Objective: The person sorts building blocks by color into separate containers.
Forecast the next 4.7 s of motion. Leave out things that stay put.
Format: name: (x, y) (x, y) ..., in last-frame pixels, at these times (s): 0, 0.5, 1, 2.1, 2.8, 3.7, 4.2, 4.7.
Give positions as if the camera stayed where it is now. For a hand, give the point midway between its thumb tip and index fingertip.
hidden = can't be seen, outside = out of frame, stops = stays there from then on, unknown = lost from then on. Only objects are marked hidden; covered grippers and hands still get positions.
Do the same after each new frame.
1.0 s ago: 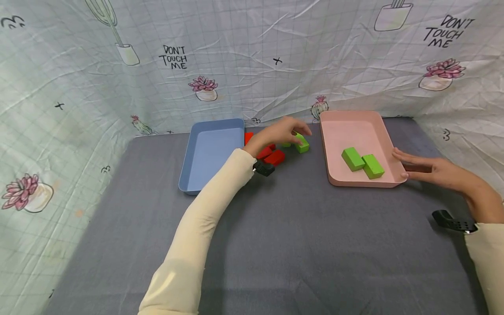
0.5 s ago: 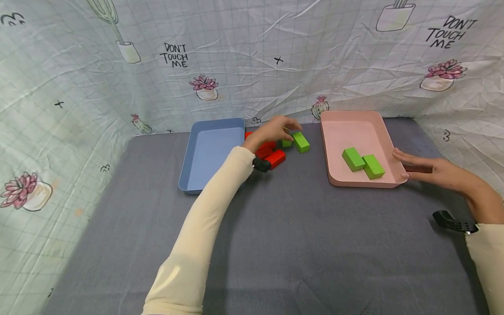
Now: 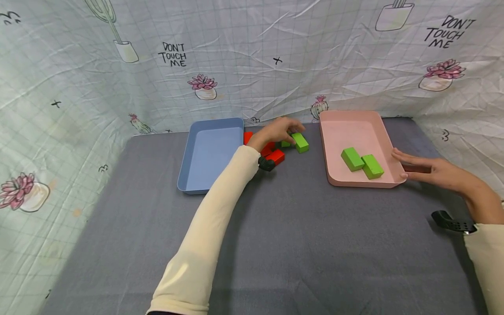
green block: (300, 143) (301, 143) (303, 142) (309, 138) (314, 139) (319, 141) (323, 145) (325, 146)
left hand: (300, 137) (300, 141) (302, 142) (311, 138) (315, 140) (321, 142) (324, 145) (326, 147)

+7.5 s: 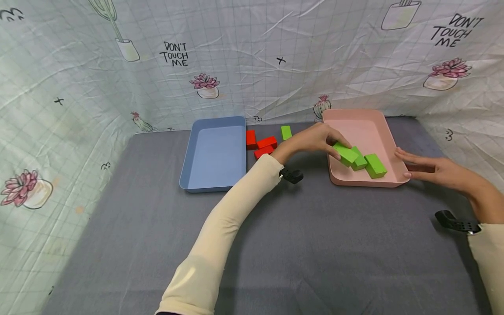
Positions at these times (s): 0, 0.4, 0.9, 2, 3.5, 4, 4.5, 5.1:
green block: (345, 154) (350, 156) (352, 162) (359, 167) (359, 167) (354, 169) stops
left hand: (346, 153) (351, 156) (352, 162) (360, 167) (360, 167) (356, 168) (353, 165) (326, 144)

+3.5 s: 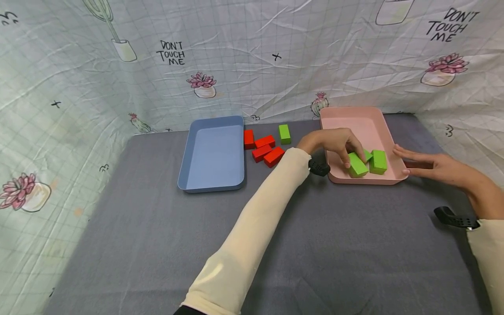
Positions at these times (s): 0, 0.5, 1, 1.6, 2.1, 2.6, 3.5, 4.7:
left hand: (357, 164) (354, 166) (350, 163) (323, 141) (300, 128) (286, 131) (287, 136) (288, 131)

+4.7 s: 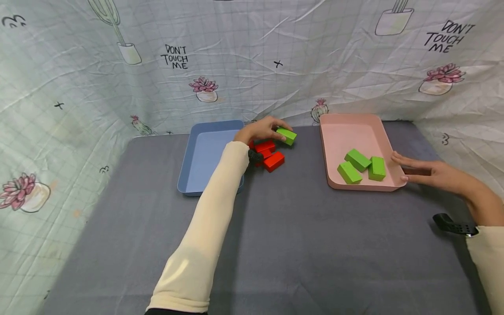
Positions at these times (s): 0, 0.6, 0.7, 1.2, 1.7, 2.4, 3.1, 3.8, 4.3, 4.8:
green block: (287, 136) (288, 133) (289, 133) (293, 132) (296, 133) (301, 133) (307, 137) (310, 137) (317, 136) (319, 136)
left hand: (288, 136) (289, 134) (290, 133) (294, 134) (297, 135) (303, 136) (308, 138) (311, 140) (318, 140) (321, 138)

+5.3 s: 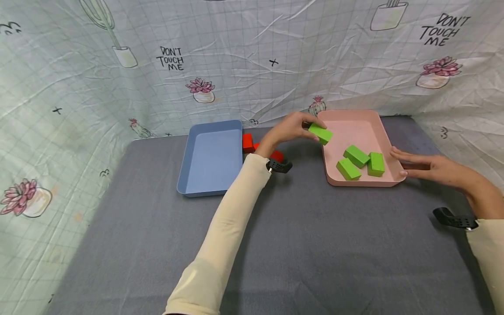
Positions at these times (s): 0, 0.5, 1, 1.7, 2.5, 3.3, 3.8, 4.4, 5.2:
green block: (320, 134) (329, 135) (335, 144) (336, 143) (336, 140) (337, 141) (337, 143) (338, 144) (336, 148)
left hand: (322, 134) (331, 137) (336, 145) (338, 143) (337, 140) (339, 140) (338, 143) (340, 144) (332, 140)

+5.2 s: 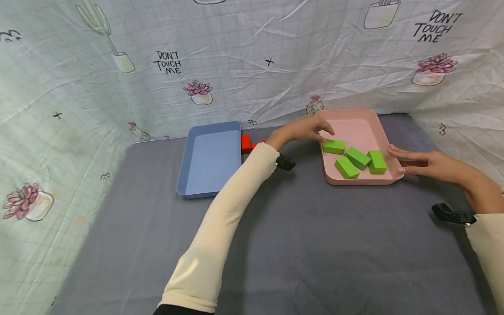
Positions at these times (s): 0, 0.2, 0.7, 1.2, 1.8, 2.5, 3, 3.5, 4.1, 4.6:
left hand: (329, 139) (322, 140) (308, 151) (297, 157) (274, 156) (248, 157) (231, 159) (215, 161) (201, 163) (186, 166)
right hand: (394, 160) (393, 160) (393, 160) (392, 160) (394, 160) (392, 162) (372, 156) (349, 155) (325, 154) (305, 155)

